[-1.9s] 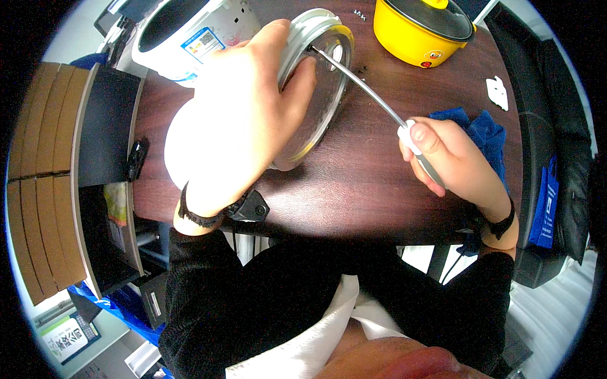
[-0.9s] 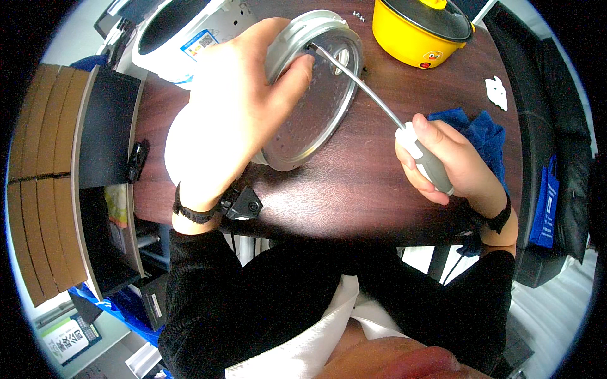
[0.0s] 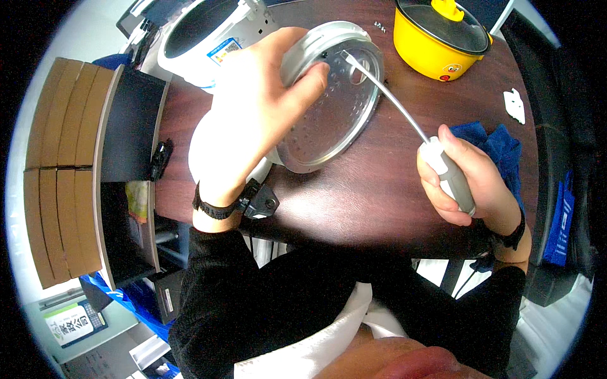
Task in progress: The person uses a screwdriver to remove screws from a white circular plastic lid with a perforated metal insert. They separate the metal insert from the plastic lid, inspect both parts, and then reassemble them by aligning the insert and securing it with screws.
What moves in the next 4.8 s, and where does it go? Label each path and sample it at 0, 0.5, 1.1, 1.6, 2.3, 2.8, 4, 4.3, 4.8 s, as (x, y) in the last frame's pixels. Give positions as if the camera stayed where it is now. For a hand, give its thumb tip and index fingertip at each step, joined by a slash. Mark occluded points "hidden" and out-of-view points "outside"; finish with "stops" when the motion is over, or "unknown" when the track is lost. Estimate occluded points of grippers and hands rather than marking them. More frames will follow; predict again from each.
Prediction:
screwdriver with gray and white handle: (426, 141) (418, 147) (432, 148) (425, 144) (421, 148) (421, 147) (419, 138) (416, 150) (430, 118)
small dark screw: (324, 54) (331, 60) (336, 68) (331, 63) (334, 61) (335, 60) (333, 64) stops
right hand: (438, 125)/(432, 185) (431, 126)/(427, 191) (443, 129)/(439, 187) (434, 133)/(433, 186) (428, 140)/(429, 192) (428, 140)/(431, 195) (417, 157)/(432, 169) (422, 147)/(421, 195) (420, 140)/(442, 134)

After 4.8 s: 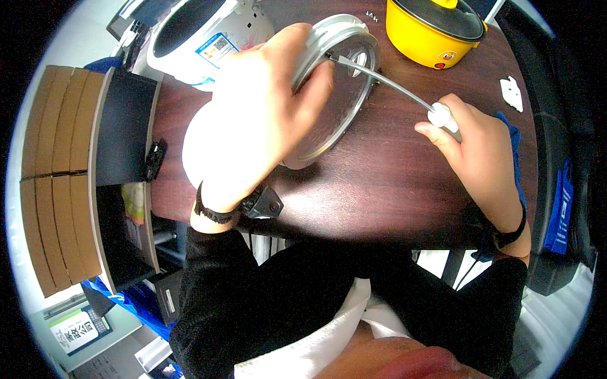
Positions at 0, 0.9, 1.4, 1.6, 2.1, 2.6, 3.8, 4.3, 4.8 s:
screwdriver with gray and white handle: (427, 106) (416, 110) (414, 126) (413, 135) (408, 150) (425, 107) (413, 137) (432, 104) (422, 120)
right hand: (417, 128)/(440, 122) (406, 133)/(430, 128) (417, 133)/(427, 168) (420, 130)/(421, 180) (420, 130)/(418, 198) (415, 126)/(437, 122) (424, 125)/(418, 180) (426, 127)/(446, 105) (421, 136)/(440, 158)

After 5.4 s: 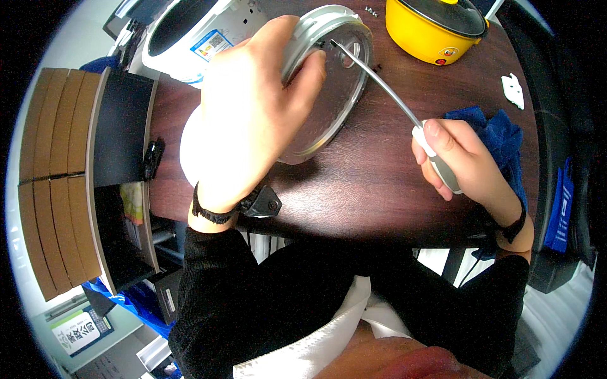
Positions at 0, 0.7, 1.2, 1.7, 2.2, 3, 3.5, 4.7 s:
white plastic lid with perforated metal insert: (327, 85) (331, 87) (330, 88) (317, 81) (315, 80) (307, 80) (316, 72) (323, 73)
screwdriver with gray and white handle: (417, 123) (414, 141) (423, 102) (411, 126) (408, 133) (401, 134) (417, 92) (385, 105)
small dark screw: (320, 44) (323, 46) (324, 49) (318, 40) (325, 37) (315, 37) hidden (304, 49)
left hand: (321, 60)/(296, 27) (322, 61)/(298, 30) (321, 58)/(301, 39) (314, 52)/(299, 18) (310, 46)/(303, 9) (310, 44)/(299, 6) (316, 27)/outside (297, 80)/(287, 53)
right hand: (422, 119)/(426, 164) (425, 121)/(423, 193) (416, 122)/(440, 116) (421, 117)/(419, 169) (420, 123)/(410, 177) (417, 123)/(404, 180) (432, 93)/(412, 138) (391, 113)/(389, 143)

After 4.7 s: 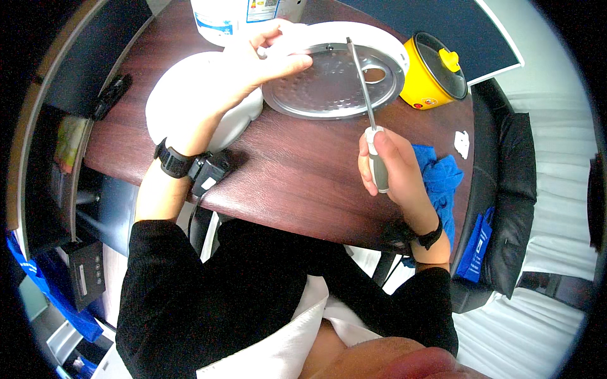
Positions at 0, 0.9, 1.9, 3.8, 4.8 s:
white plastic lid with perforated metal insert: (334, 74) (334, 66) (336, 67) (313, 65) (310, 60)
screwdriver with gray and white handle: (373, 121) (370, 124) (380, 127) (434, 88) (399, 63)
small dark screw: (330, 46) (343, 35) (354, 36) (339, 29) (320, 33)
left hand: (312, 69)/(309, 42) (292, 79)/(294, 61) (313, 82)/(305, 50) (292, 58)/(282, 14) (275, 48)/(263, 15)
right hand: (378, 130)/(361, 154) (376, 132)/(358, 157) (386, 135)/(368, 163) (400, 91)/(404, 96) (369, 72)/(382, 59)

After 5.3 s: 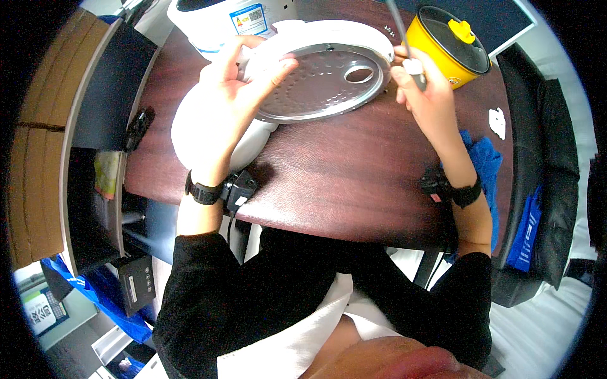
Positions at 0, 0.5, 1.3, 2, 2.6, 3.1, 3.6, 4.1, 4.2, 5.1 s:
white plastic lid with perforated metal insert: (319, 75) (317, 76) (318, 74) (321, 77) (319, 76) (317, 75) (316, 69) stops
screwdriver with gray and white handle: (408, 53) (387, 127) (393, 141) (384, 130) stops
small dark screw: (329, 47) (332, 45) (335, 42) hidden hidden hidden (336, 29) (325, 33) (321, 33) hidden
left hand: (287, 66)/(269, 52) (298, 67)/(270, 54) (302, 65)/(273, 54) (317, 69)/(287, 57) (317, 64)/(288, 53) (317, 59)/(288, 48) (309, 56)/(284, 42) (298, 51)/(275, 25) (300, 49)/(273, 24) (313, 51)/(286, 29)
right hand: (390, 68)/(394, 59) (386, 144)/(374, 141) (400, 152)/(398, 138) (343, 50)/(356, 50) (350, 53)/(342, 34) (345, 41)/(350, 37) (343, 36)/(349, 35) (337, 37)/(338, 12) (336, 37)/(338, 12) (334, 34)/(327, 47)

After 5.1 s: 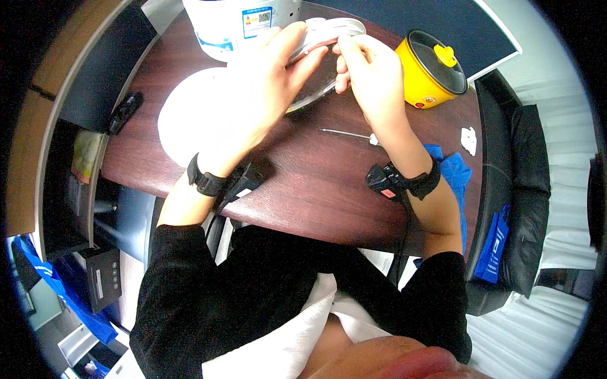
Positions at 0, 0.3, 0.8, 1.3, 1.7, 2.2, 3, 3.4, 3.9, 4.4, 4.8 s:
white plastic lid with perforated metal insert: (319, 69) (319, 70) (316, 72) (314, 71) (299, 67) (295, 66) (292, 71) (328, 89) (342, 97) (336, 103) (334, 101)
left hand: (320, 54)/(300, 29) (322, 54)/(301, 29) (320, 53)/(300, 29) (314, 51)/(292, 26) (285, 40)/(255, 21) (270, 36)/(242, 21) (270, 41)/(242, 24) (274, 43)/(266, 32) (295, 57)/(296, 56) (287, 63)/(298, 65) (285, 62)/(296, 64)
right hand: (342, 41)/(331, 53) (340, 46)/(348, 46) (337, 42)/(328, 58) (337, 49)/(345, 48) (380, 102)/(388, 109) (357, 289)/(381, 248) (458, 211)/(427, 188) (389, 89)/(389, 76) (392, 83)/(386, 83) (385, 90)/(391, 80) (386, 88)/(391, 76)

